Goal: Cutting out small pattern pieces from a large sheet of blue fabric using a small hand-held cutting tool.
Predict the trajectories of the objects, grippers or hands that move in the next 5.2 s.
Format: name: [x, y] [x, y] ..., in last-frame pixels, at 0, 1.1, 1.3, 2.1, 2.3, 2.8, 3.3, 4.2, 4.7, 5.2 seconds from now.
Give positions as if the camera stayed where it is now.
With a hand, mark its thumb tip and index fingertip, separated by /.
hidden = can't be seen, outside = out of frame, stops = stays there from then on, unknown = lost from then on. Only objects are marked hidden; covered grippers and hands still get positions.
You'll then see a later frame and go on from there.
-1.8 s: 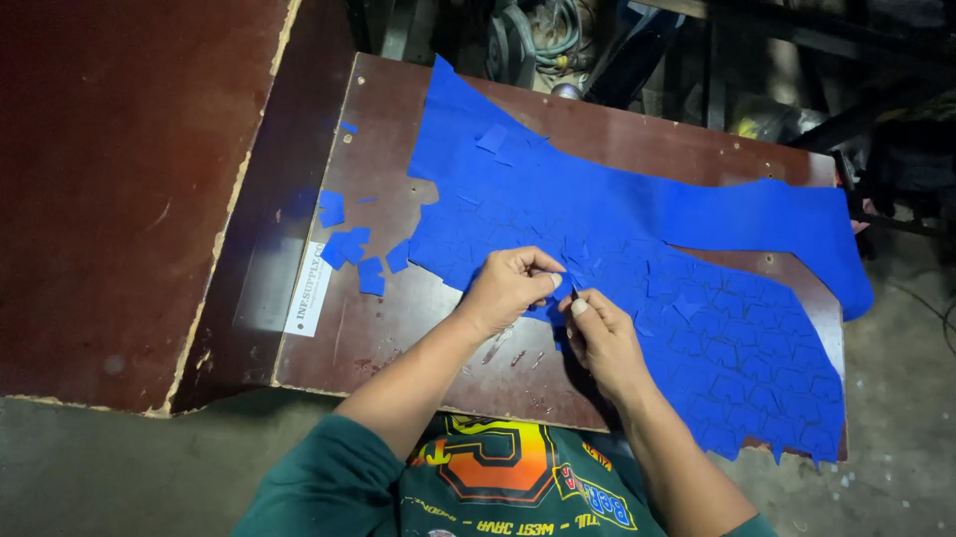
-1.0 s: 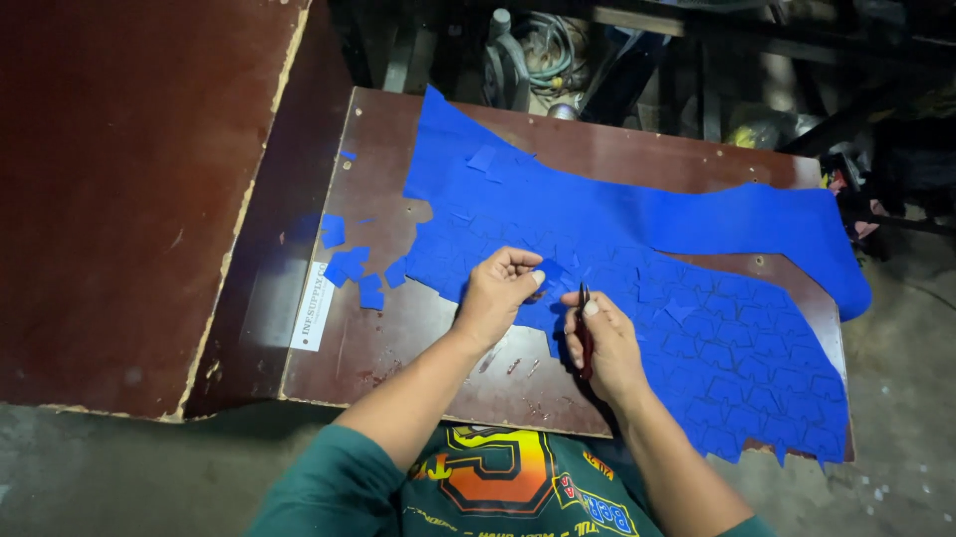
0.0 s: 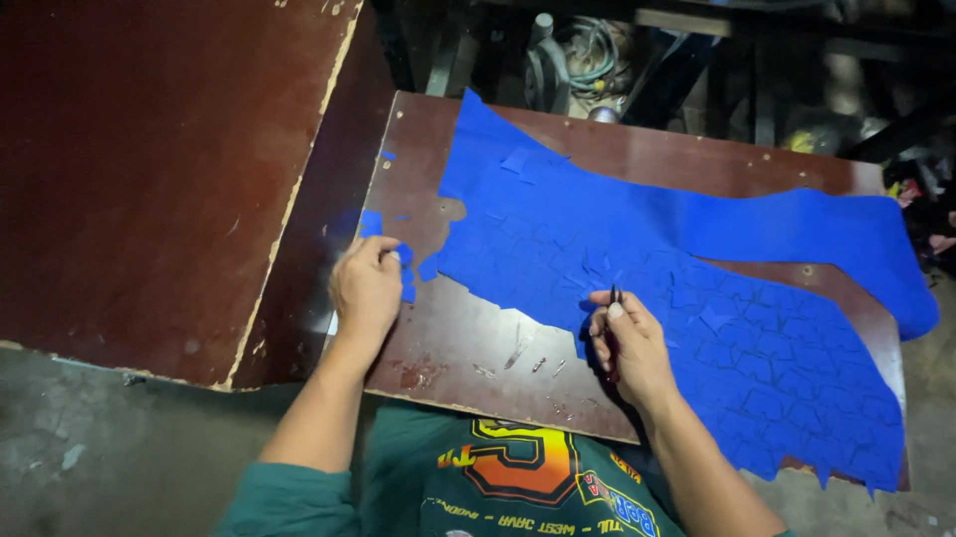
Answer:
large blue fabric sheet: [650, 261] [650, 261] [650, 261] [650, 261] [646, 260] [640, 258] [640, 254] [630, 251] [640, 260] [640, 262]
small thread snips: [612, 319] [684, 308] [693, 307] [683, 292] [674, 292] [671, 293] [670, 290] [640, 315] [680, 317] [673, 318]
left hand: [391, 254]/[395, 247] [528, 321]/[533, 292] [528, 322]/[533, 292] [558, 319]/[566, 302] [562, 330]/[565, 318] [574, 336]/[562, 347] [566, 335]/[562, 343] [577, 349]/[568, 342] [607, 333]/[592, 336] [616, 334]/[606, 352]
right hand: [610, 306]/[594, 298] [680, 302]/[669, 291] [688, 301]/[674, 292] [680, 290]/[665, 280] [671, 291]/[657, 280] [667, 293]/[654, 281] [664, 289]/[652, 278] [629, 332]/[642, 312] [653, 325]/[660, 305] [650, 331]/[655, 306]

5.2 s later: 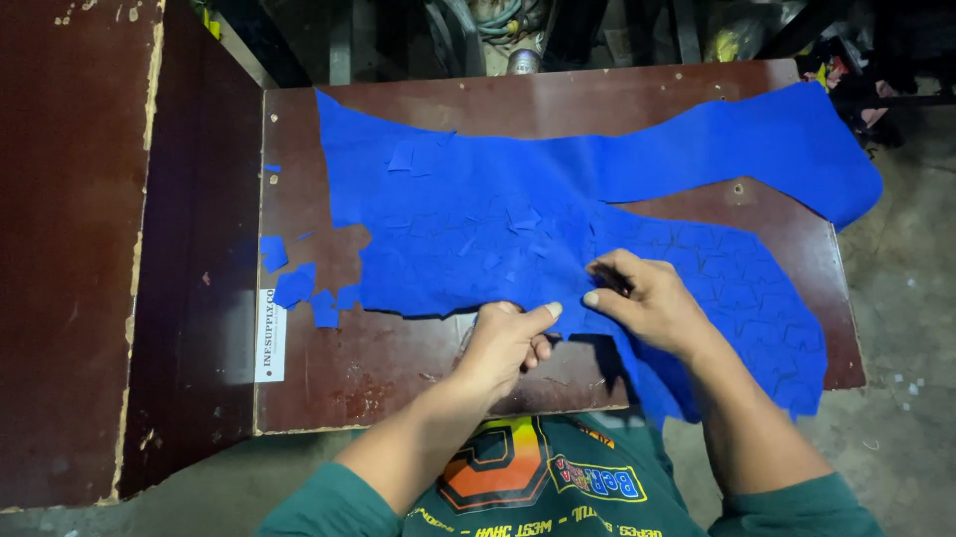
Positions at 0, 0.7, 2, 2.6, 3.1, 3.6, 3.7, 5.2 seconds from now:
large blue fabric sheet: [565, 224] [560, 198] [565, 195] [564, 194] [564, 194] [562, 194] [562, 195] [567, 200]
small thread snips: [608, 277] [602, 252] [577, 332] [573, 319] [569, 315] stops
left hand: [556, 306]/[551, 326] [544, 281]/[539, 296] [551, 279]/[541, 293] [545, 280]/[539, 296] [548, 285]/[546, 300] [545, 291]/[543, 302] [547, 290]/[544, 301] [546, 300]/[544, 315]
right hand: [588, 296]/[589, 268] [593, 263]/[597, 231] [576, 313]/[552, 322] [568, 306]/[549, 319] [565, 312]/[550, 333] [565, 310]/[549, 319] stops

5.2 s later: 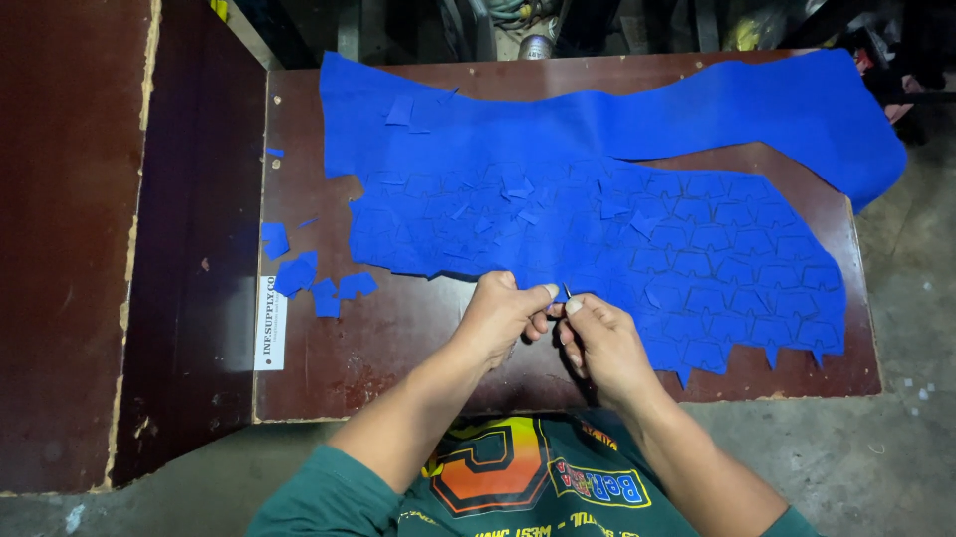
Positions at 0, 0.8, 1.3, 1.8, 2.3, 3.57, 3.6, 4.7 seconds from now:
large blue fabric sheet: [575, 194] [575, 194] [574, 195] [577, 193] [578, 194] [598, 216] [597, 216] [576, 213]
small thread snips: [572, 309] [570, 306] [571, 305] [570, 303] [569, 302] [565, 298] [564, 298] [545, 297]
left hand: [550, 297]/[547, 312] [550, 301]/[547, 314] [551, 302]/[548, 313] [553, 301]/[547, 314] [552, 303]/[548, 316] [529, 277]/[532, 287] [528, 276]/[530, 288] [515, 297]/[511, 304]
right hand: [568, 301]/[554, 322] [566, 298]/[554, 324] [565, 297]/[555, 326] [565, 297]/[557, 325] [565, 296]/[557, 324] [570, 298]/[555, 315] [569, 299]/[555, 320] [546, 297]/[539, 322]

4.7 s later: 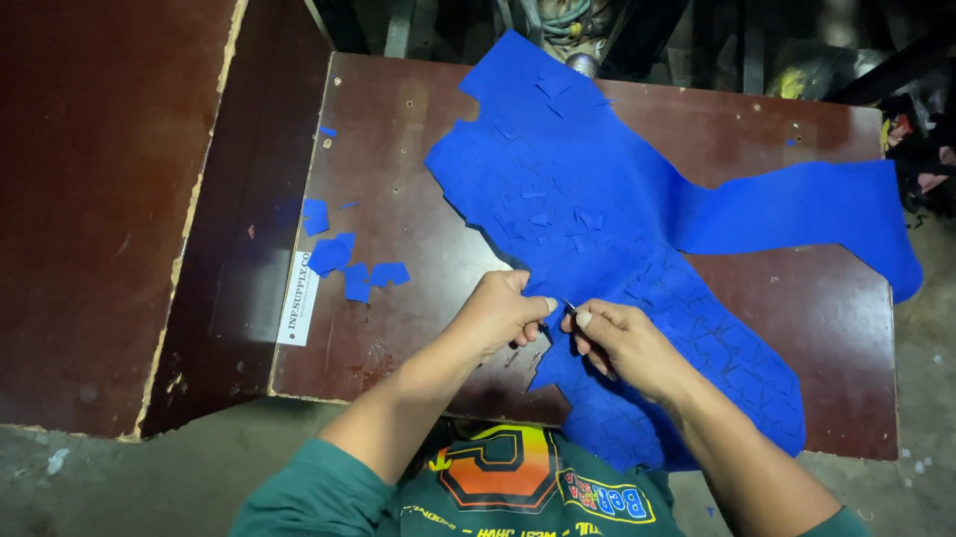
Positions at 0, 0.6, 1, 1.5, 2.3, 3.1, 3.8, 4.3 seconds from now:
small thread snips: [577, 313] [575, 313] [573, 312] [570, 308] [566, 304] [561, 301] [560, 300] [574, 307]

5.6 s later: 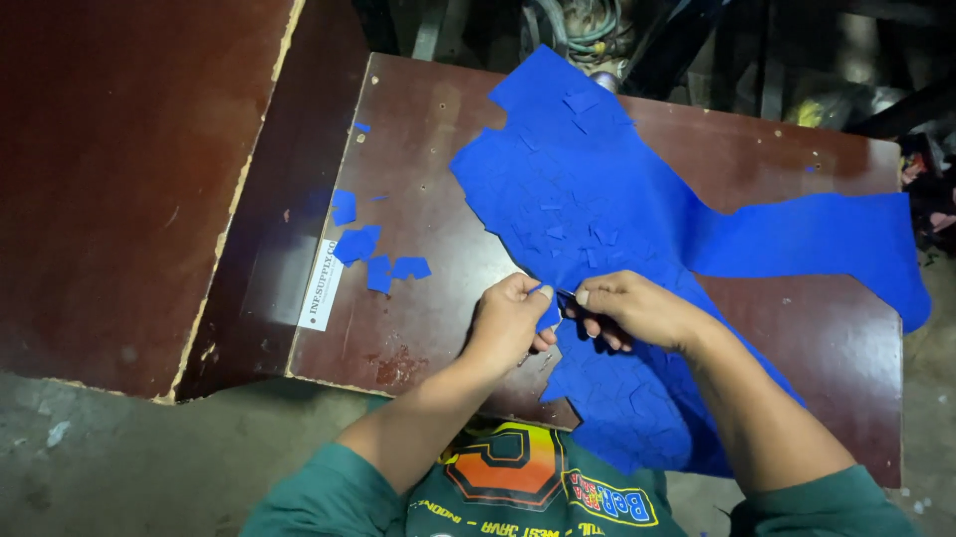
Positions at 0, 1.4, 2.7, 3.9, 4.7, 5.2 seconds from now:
small thread snips: [572, 297] [587, 293] [617, 282] [602, 283] [610, 291] [596, 286]
small blue fabric piece: [547, 310] [552, 312] [553, 286] [573, 285] [581, 264] [575, 266]
left hand: [548, 292]/[552, 297] [549, 321]/[555, 317] [547, 295]/[551, 277] [558, 286]/[555, 270] [566, 261]/[569, 263] [564, 263]/[568, 266]
right hand: [578, 297]/[580, 323] [593, 294]/[583, 307] [621, 285]/[605, 278] [608, 285]/[590, 275] [617, 285]/[596, 264] [601, 284]/[577, 285]

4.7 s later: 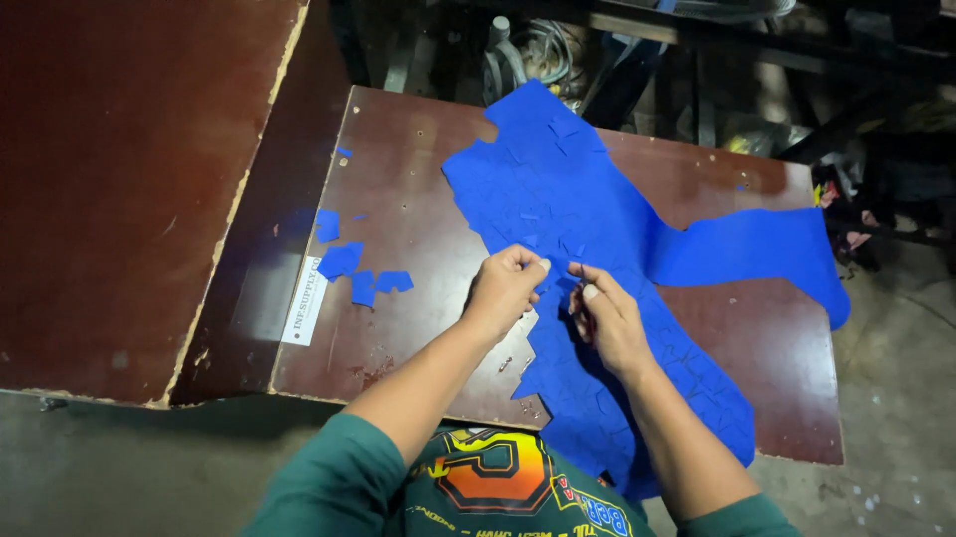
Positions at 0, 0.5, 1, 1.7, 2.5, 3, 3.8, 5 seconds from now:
small thread snips: [583, 295] [570, 291] [566, 291] [568, 289] [571, 288] [574, 285] [602, 284] [568, 294]
small blue fabric piece: [556, 270] [550, 272] [549, 273] [552, 277] [556, 279] [559, 283] [566, 289] [543, 267]
left hand: [543, 268]/[545, 270] [541, 270]/[544, 273] [542, 273]/[545, 277] [544, 275]/[549, 280] [545, 275]/[550, 283] [550, 279]/[552, 286] [556, 292]/[553, 285] [537, 282]/[542, 282]
right hand: [588, 289]/[569, 272] [574, 289]/[552, 291] [568, 289]/[551, 299] [571, 290]/[553, 299] [573, 288]/[563, 308] [578, 287]/[568, 304] [575, 294]/[581, 286] [571, 292]/[553, 298]

